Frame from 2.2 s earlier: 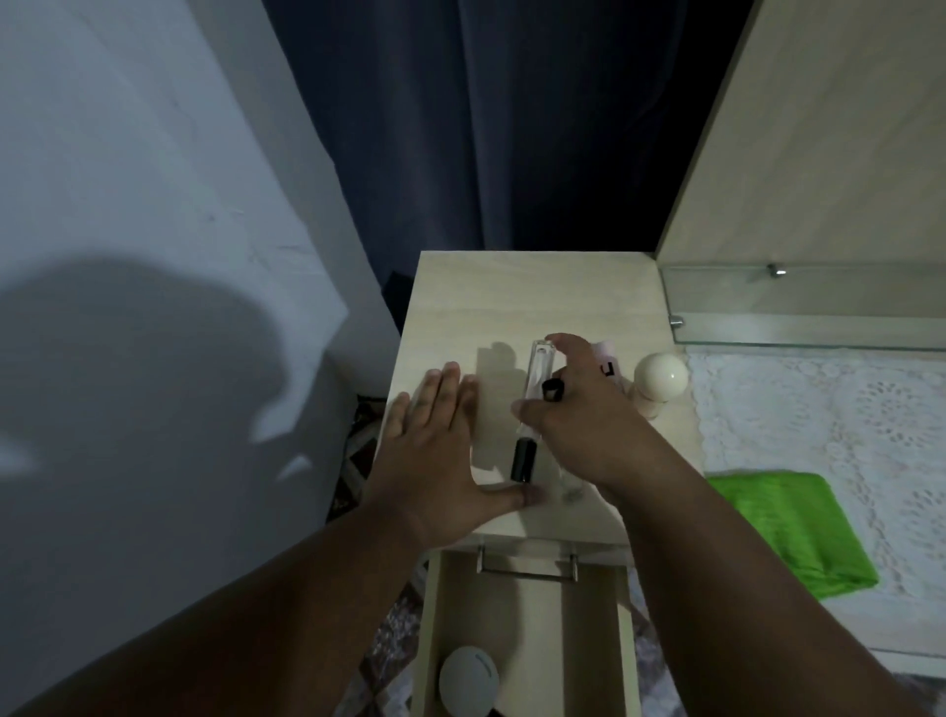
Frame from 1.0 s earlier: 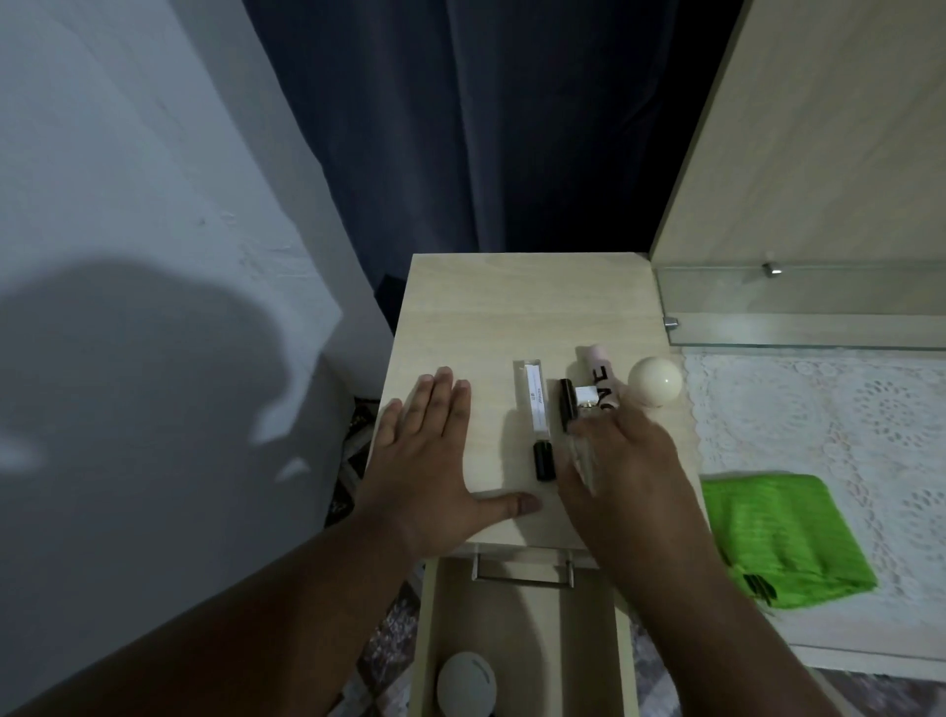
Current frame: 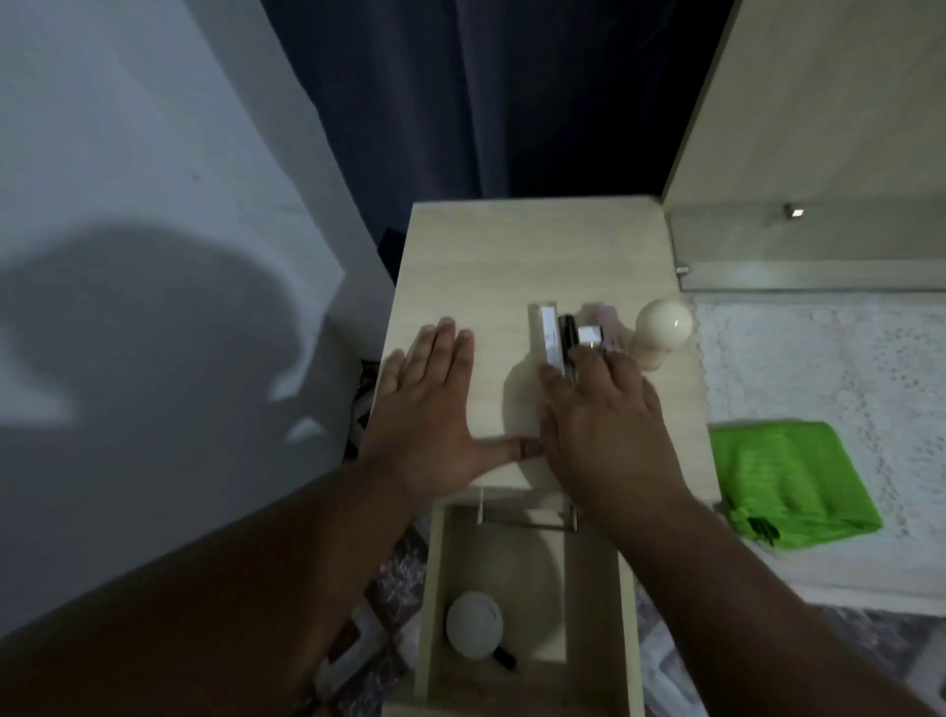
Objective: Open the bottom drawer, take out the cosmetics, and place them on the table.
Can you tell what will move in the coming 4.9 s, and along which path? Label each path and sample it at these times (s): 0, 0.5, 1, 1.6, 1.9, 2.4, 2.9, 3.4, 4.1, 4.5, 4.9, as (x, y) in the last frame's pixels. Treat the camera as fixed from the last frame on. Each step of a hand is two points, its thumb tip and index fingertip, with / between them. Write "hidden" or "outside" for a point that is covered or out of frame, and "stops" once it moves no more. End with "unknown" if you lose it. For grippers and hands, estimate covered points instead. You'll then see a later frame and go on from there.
white round jar: (475, 624) (475, 624) (475, 624) (475, 624) (459, 630) (463, 611) (490, 597) (486, 372) (489, 392) (503, 392) (503, 392)
small black-capped vial: (506, 659) (508, 656) (509, 654) (462, 620) (463, 629) (464, 642) (484, 631) (484, 406) (492, 379) (517, 300) (508, 316)
left hand: (539, 441)/(462, 323) (535, 440)/(463, 325) (536, 439)/(464, 323) (535, 441)/(465, 324) (535, 439)/(465, 323) (535, 440)/(465, 325) (537, 438)/(466, 319) (509, 426)/(465, 318) (530, 433)/(456, 311) (536, 434)/(453, 305) (539, 434)/(457, 306)
right hand: (557, 414)/(560, 372) (498, 645)/(504, 611) (515, 653)/(514, 630) (473, 622)/(466, 600) (469, 647)/(451, 591) (483, 678)/(470, 607) (478, 649)/(496, 569) (484, 408)/(505, 345) (486, 384)/(484, 342) (505, 304)/(487, 260) (512, 319)/(509, 307)

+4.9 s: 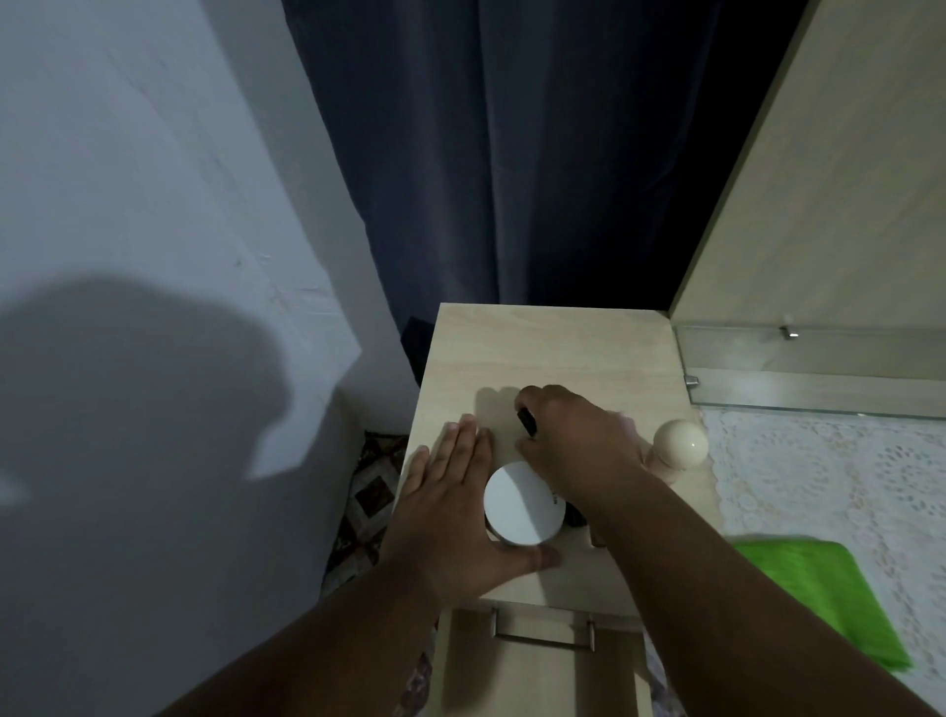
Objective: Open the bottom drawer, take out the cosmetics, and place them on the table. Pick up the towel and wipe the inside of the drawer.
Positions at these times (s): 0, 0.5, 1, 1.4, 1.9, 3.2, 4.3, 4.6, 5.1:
small black-capped vial: (529, 423) (532, 437) (534, 446) stops
green towel: (828, 599) (828, 599) (809, 590) (765, 569) outside (538, 626) outside outside (483, 662)
right hand: (534, 428)/(531, 415) (548, 429)/(542, 430) (765, 592)/(752, 565) (735, 601)/(755, 534) outside (517, 665)/(529, 626) outside/(539, 713) outside outside/(475, 694)

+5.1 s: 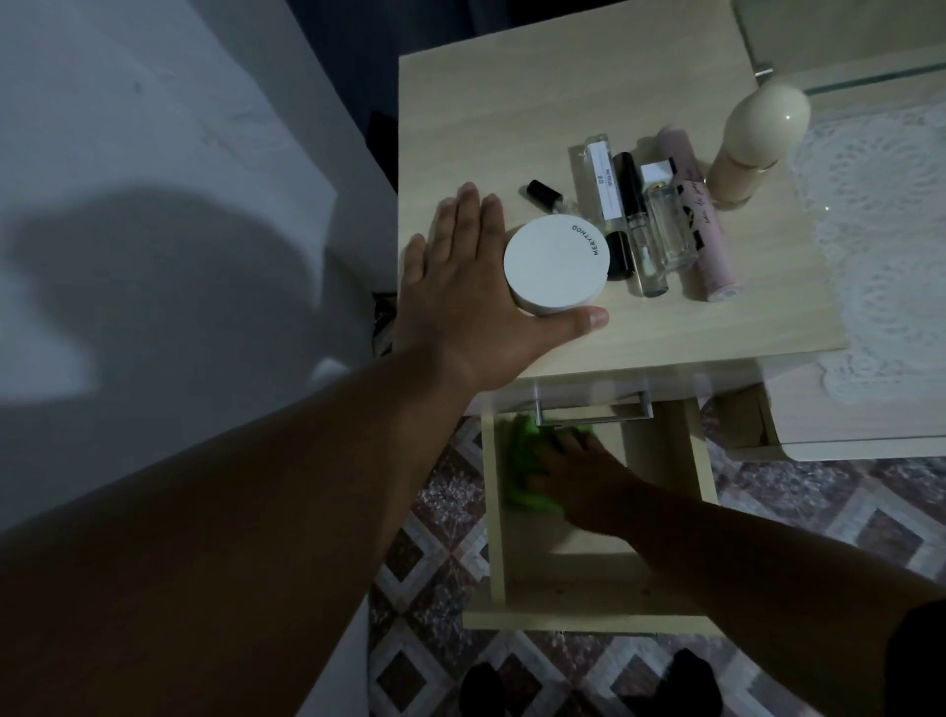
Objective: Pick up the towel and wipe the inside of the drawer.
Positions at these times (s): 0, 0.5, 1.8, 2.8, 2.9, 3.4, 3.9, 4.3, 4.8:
green towel: (532, 464) (509, 453) (508, 443) (603, 587) (606, 584) (573, 603) (689, 526) (691, 532) (697, 545)
left hand: (600, 315)/(487, 192) (600, 316)/(487, 192) (599, 314)/(485, 194) (607, 317)/(489, 195) (605, 317)/(488, 195) (601, 317)/(488, 194) (600, 313)/(487, 189) (598, 315)/(486, 191) (629, 537)/(595, 518)
right hand: (571, 516)/(529, 485) (497, 484)/(493, 460) (501, 467)/(498, 442) (621, 623)/(614, 600) (632, 620)/(633, 609) (598, 627)/(583, 597) (692, 521)/(696, 479) (687, 538)/(705, 520) (795, 516)/(790, 521)

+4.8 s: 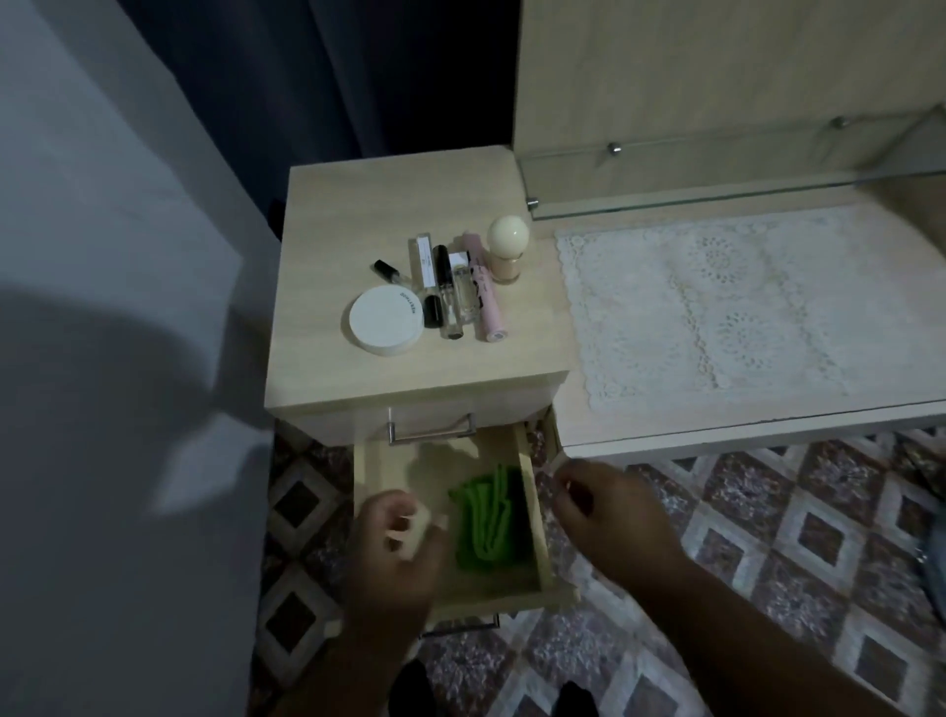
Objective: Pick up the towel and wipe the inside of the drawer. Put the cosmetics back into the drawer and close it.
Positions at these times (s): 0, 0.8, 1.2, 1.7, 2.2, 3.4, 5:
green towel: (489, 517) (466, 487) (502, 446) (512, 450) (509, 460) (541, 514) (648, 345)
left hand: (443, 517)/(417, 504) (511, 526)/(477, 474) (509, 445)/(513, 434) (516, 454)/(513, 448) (519, 472)/(520, 474) (532, 508)/(539, 492) unknown
right hand: (555, 491)/(555, 496) (576, 408)/(586, 359) stops

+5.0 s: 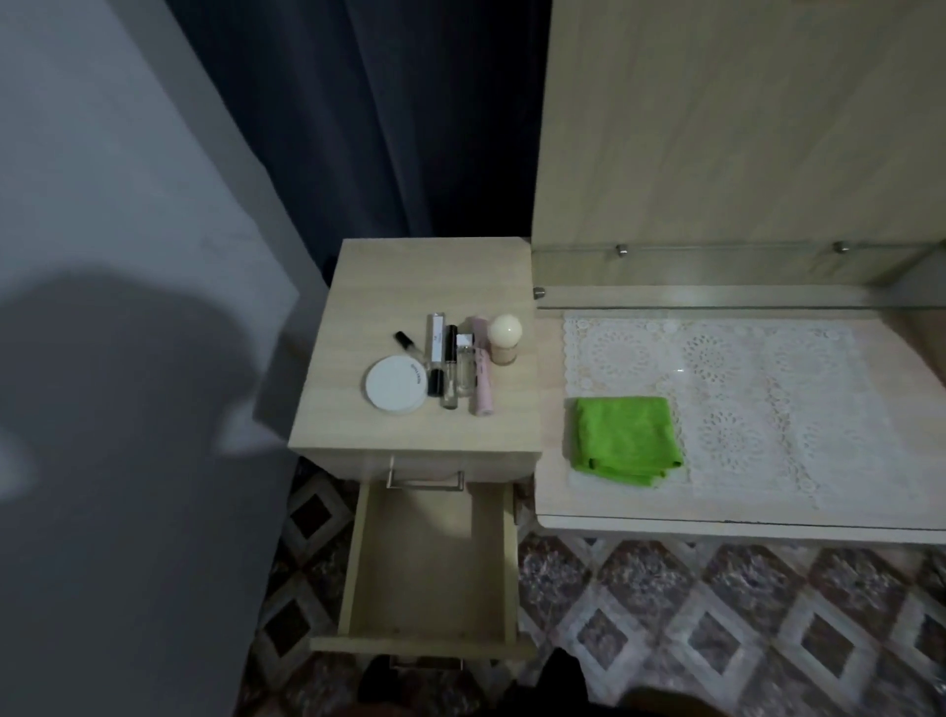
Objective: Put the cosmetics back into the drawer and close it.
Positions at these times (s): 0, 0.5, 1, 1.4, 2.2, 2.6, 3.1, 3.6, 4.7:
white round jar: (396, 383) (396, 383) (396, 383) (400, 384) (410, 382) (408, 387) (352, 524) (400, 583) (382, 587)
pink LOVE tube: (482, 367) (482, 367) (482, 367) (482, 367) (485, 367) (484, 368) (484, 466) (475, 560) (481, 565)

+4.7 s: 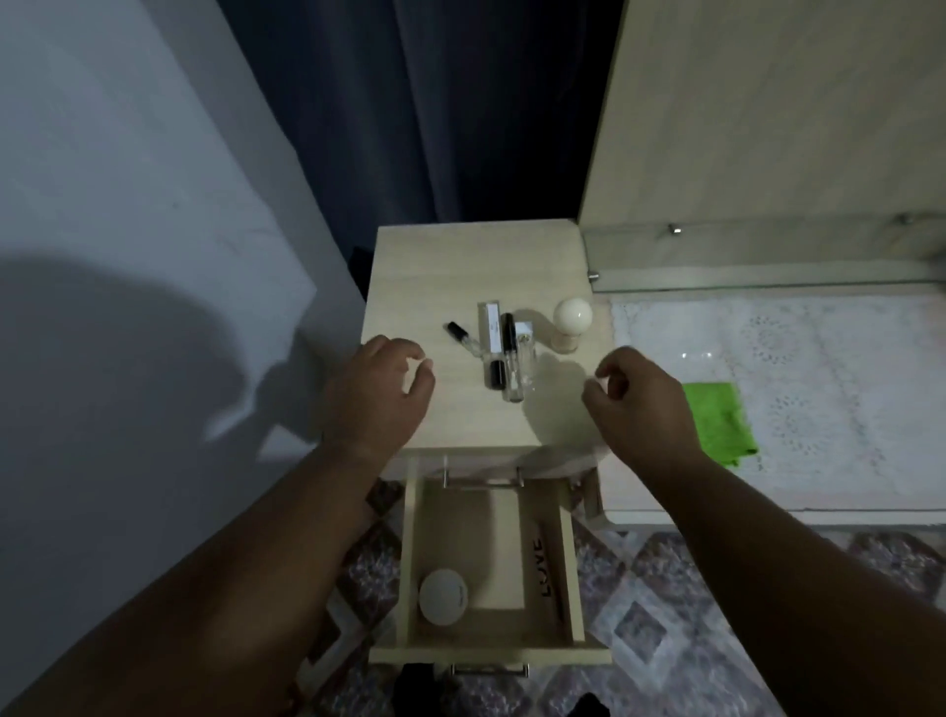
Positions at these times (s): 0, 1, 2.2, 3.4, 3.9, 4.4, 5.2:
clear lip gloss with long black cap: (511, 356) (511, 356) (511, 356) (524, 340) (507, 516) (499, 525) (488, 540)
clear perfume bottle with white cap: (526, 355) (526, 355) (527, 346) hidden (522, 520) (517, 528) (507, 541)
bottle with cream ball cap: (571, 322) (507, 534) (428, 554) stops
left hand: (424, 363)/(420, 355) (428, 365)/(400, 320) stops
right hand: (587, 387)/(597, 376) (495, 550)/(499, 508) (505, 372)/(524, 321) (504, 355)/(518, 319) (498, 526)/(492, 465) (503, 579)/(508, 531) (452, 336)/(470, 295)

